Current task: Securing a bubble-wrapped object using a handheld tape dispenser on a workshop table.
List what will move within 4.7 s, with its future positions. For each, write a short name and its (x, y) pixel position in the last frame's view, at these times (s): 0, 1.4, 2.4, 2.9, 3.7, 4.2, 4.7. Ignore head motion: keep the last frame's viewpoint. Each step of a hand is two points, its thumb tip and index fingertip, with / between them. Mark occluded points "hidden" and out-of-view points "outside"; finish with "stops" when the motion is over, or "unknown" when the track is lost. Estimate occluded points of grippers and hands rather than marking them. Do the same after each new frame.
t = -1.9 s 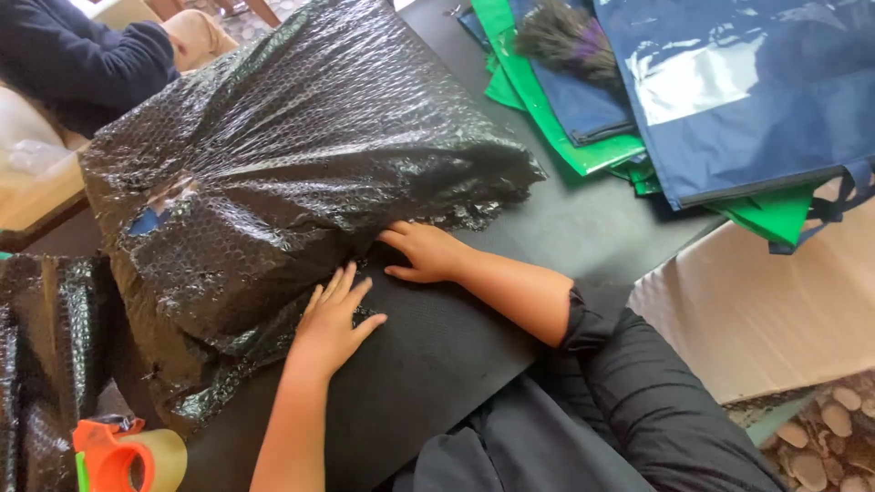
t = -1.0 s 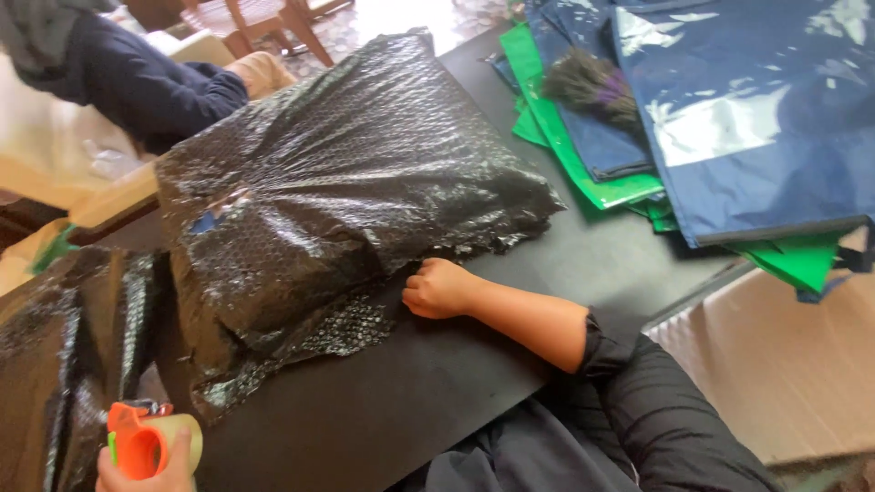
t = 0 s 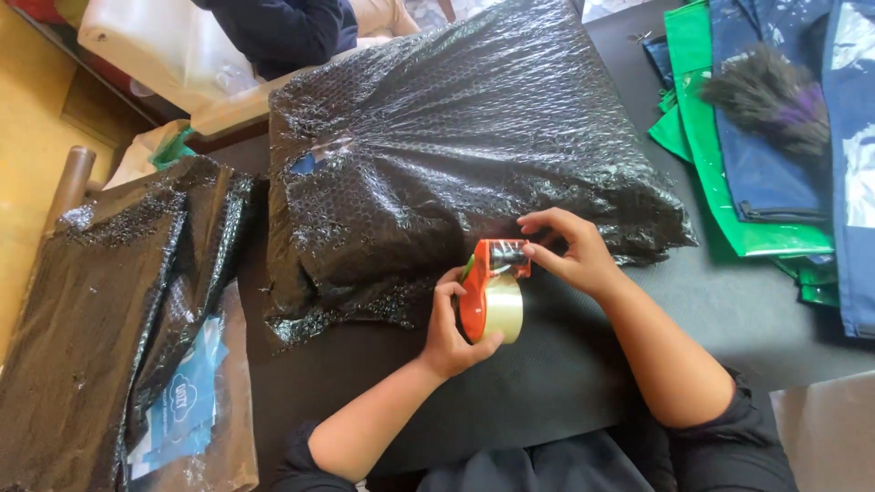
orange tape dispenser with tape roll: (492, 294) (488, 290) (499, 295) (493, 287) (504, 299) (503, 294) (516, 329)
clear tape strip: hidden hidden hidden hidden hidden (547, 255) (570, 248)
left hand: (502, 337)/(462, 295) (505, 339)/(502, 302) (503, 346)/(476, 316) (492, 330)/(469, 289) (503, 361)/(480, 324) (506, 351)/(478, 329) (495, 374)/(493, 348)
right hand: (521, 248)/(520, 224) (512, 258)/(516, 261) (514, 252)/(530, 258) (519, 245)/(536, 252) (530, 241)/(541, 247) (563, 221)/(576, 231) (580, 227)/(601, 229)

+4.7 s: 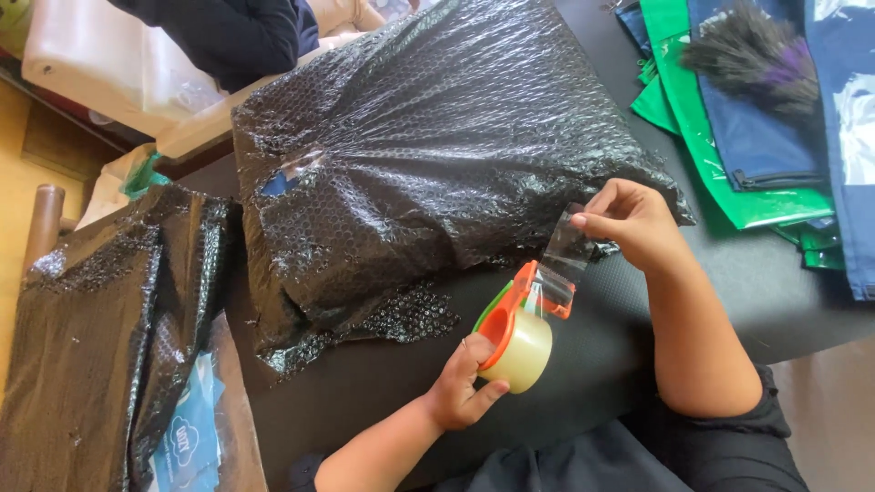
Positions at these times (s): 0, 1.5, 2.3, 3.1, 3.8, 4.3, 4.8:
orange tape dispenser with tape roll: (520, 335) (482, 339) (479, 311) (487, 326) (495, 325) stops
clear tape strip: (566, 243) (549, 272) (503, 305) (558, 282) (548, 275) (538, 286) (685, 298)
left hand: (503, 386)/(498, 358) (468, 392)/(447, 369) (481, 340)/(462, 341) (484, 365)/(485, 344) (496, 368)/(486, 353) (494, 361)/(484, 349) (489, 357)/(477, 353)
right hand: (574, 220)/(597, 220) (552, 236)/(559, 239) (509, 315)/(515, 320) (564, 249)/(573, 241) (541, 250)/(546, 243) (533, 267)/(537, 263) (696, 276)/(725, 277)

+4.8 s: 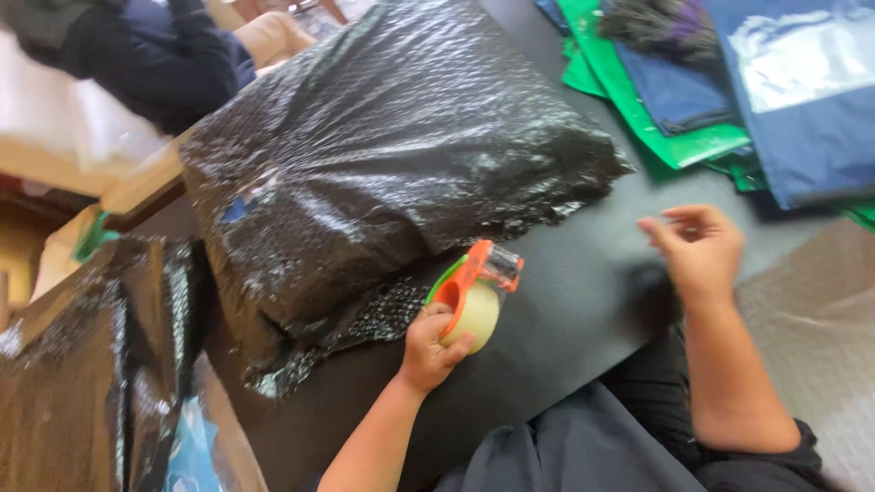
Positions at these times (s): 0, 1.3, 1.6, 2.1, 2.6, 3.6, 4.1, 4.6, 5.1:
orange tape dispenser with tape roll: (470, 299) (487, 296) (490, 300) (489, 306) (490, 308) (500, 318) stops
clear tape strip: (637, 241) (794, 256) (807, 247) stops
clear tape strip: hidden hidden hidden hidden hidden (567, 270) (552, 265) (544, 282) (772, 263)
left hand: (472, 334)/(461, 334) (482, 338)/(485, 319) (488, 342)/(479, 324) (497, 351)/(480, 328) (501, 354)/(483, 345) (498, 374)/(470, 357) (499, 366)/(481, 350) (495, 363)/(477, 354) (495, 360)/(475, 352)
right hand: (644, 221)/(669, 215) (853, 260)/(853, 271) (673, 225)/(699, 209) (524, 263)/(528, 267) (527, 280)/(536, 288) (575, 256)/(607, 263) (555, 239)/(575, 243) (540, 270)/(557, 268) (752, 242)/(781, 269)

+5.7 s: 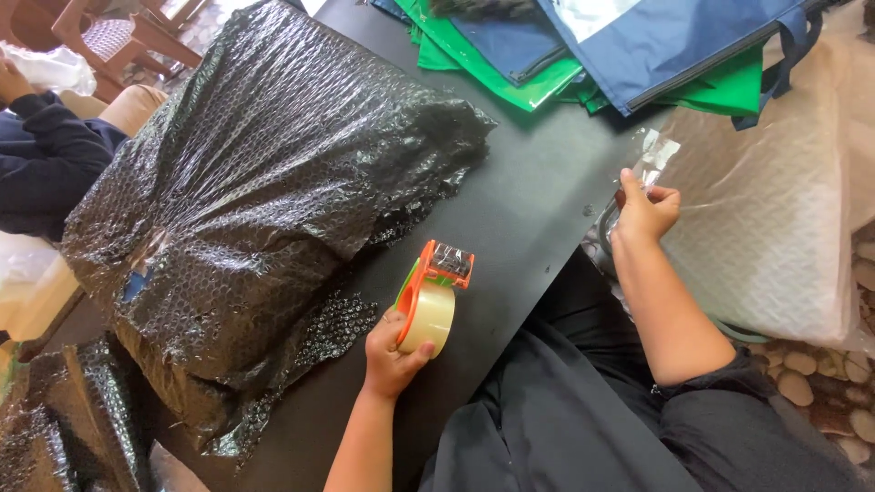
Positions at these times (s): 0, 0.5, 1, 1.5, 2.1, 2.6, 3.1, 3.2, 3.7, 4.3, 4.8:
orange tape dispenser with tape roll: (431, 302) (431, 299) (422, 296) (430, 302) (429, 306) (435, 317) (434, 315) (433, 316) (434, 318) stops
clear tape strip: hidden hidden hidden hidden hidden (467, 294) (472, 256) (471, 253) (473, 251) (473, 265) (475, 270)
left hand: (431, 343)/(421, 336) (434, 340)/(422, 331) (430, 339)/(418, 319) (447, 351)/(427, 343) (448, 356)/(432, 342) (454, 370)/(430, 355) (441, 369)/(423, 357) (438, 365)/(423, 357) (438, 370)/(424, 356) (444, 364)/(422, 358) (437, 357)/(423, 355)
right hand: (626, 168)/(650, 188) (631, 174)/(647, 199) (453, 254)/(459, 216) (445, 261)/(454, 261) (450, 278)/(464, 269) (475, 280)/(483, 277) (480, 238)/(491, 234) (477, 237)/(488, 232) (479, 234)/(489, 232) (464, 246)/(481, 244) (468, 255)/(488, 255)

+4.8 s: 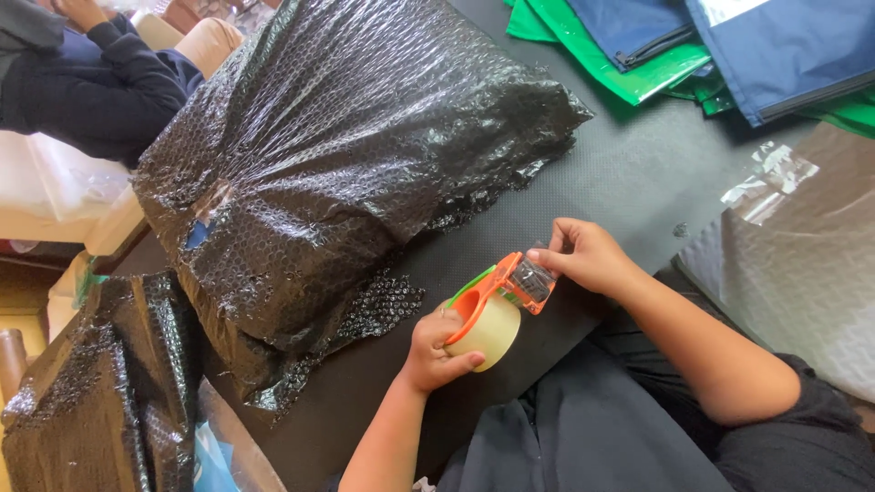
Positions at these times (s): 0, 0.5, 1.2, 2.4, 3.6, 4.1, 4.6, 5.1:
orange tape dispenser with tape roll: (488, 317) (489, 311) (484, 315) (475, 311) (479, 307) (480, 301) (480, 311) (484, 323)
clear tape strip: (535, 273) (530, 263) (529, 253) (644, 243) (693, 229) (708, 238) stops
left hand: (480, 358)/(464, 351) (481, 348)/(464, 346) (488, 373)/(469, 350) (474, 349)/(463, 338) (477, 347)/(468, 335) (489, 353)/(476, 328) (500, 367)/(466, 355) (510, 379)/(472, 364)
right hand: (530, 255)/(551, 260) (529, 248)/(549, 252) (525, 232)/(546, 232) (648, 226)/(679, 240) (722, 224)/(711, 250) (642, 262)/(674, 238) (511, 280)/(521, 272) (528, 296)/(524, 280)

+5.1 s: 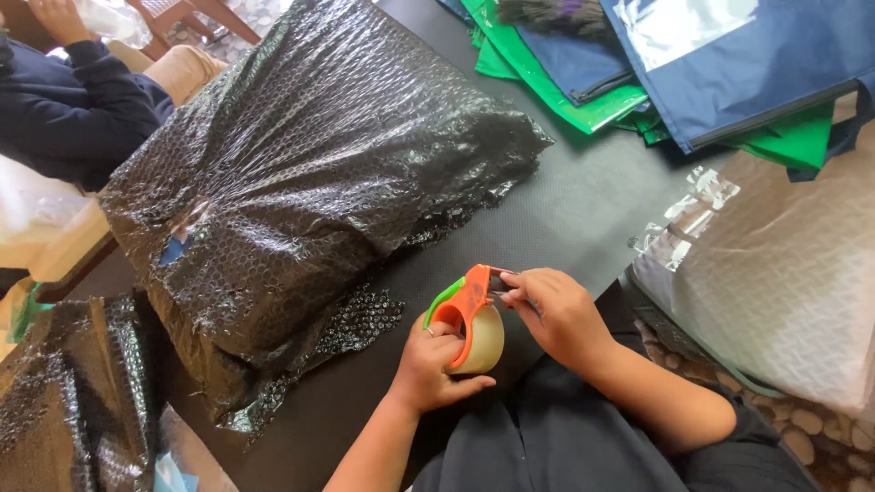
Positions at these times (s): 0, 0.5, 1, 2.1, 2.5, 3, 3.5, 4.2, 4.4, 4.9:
orange tape dispenser with tape roll: (470, 325) (469, 333) (474, 344) (464, 329) (465, 327) (473, 326) (464, 307) (472, 318) (473, 324) (475, 325)
clear tape strip: hidden hidden (557, 310) (509, 300) (612, 274) (629, 271) (637, 275) stops
left hand: (497, 377)/(459, 366) (486, 390)/(448, 369) (473, 394)/(447, 372) (453, 367)/(437, 361) (458, 361)/(446, 355) (467, 365)/(455, 358) (464, 349)/(455, 326) (489, 369)/(451, 363) (490, 373)/(459, 366) (490, 376)/(460, 364)
right hand: (511, 297)/(507, 282) (520, 321)/(538, 323) (573, 298)/(594, 295) (516, 304)/(529, 302) (614, 277)/(636, 282) (622, 266)/(645, 286) (627, 289)/(638, 303) (507, 288)/(518, 289) (512, 291)/(521, 293) (516, 305)/(540, 302)

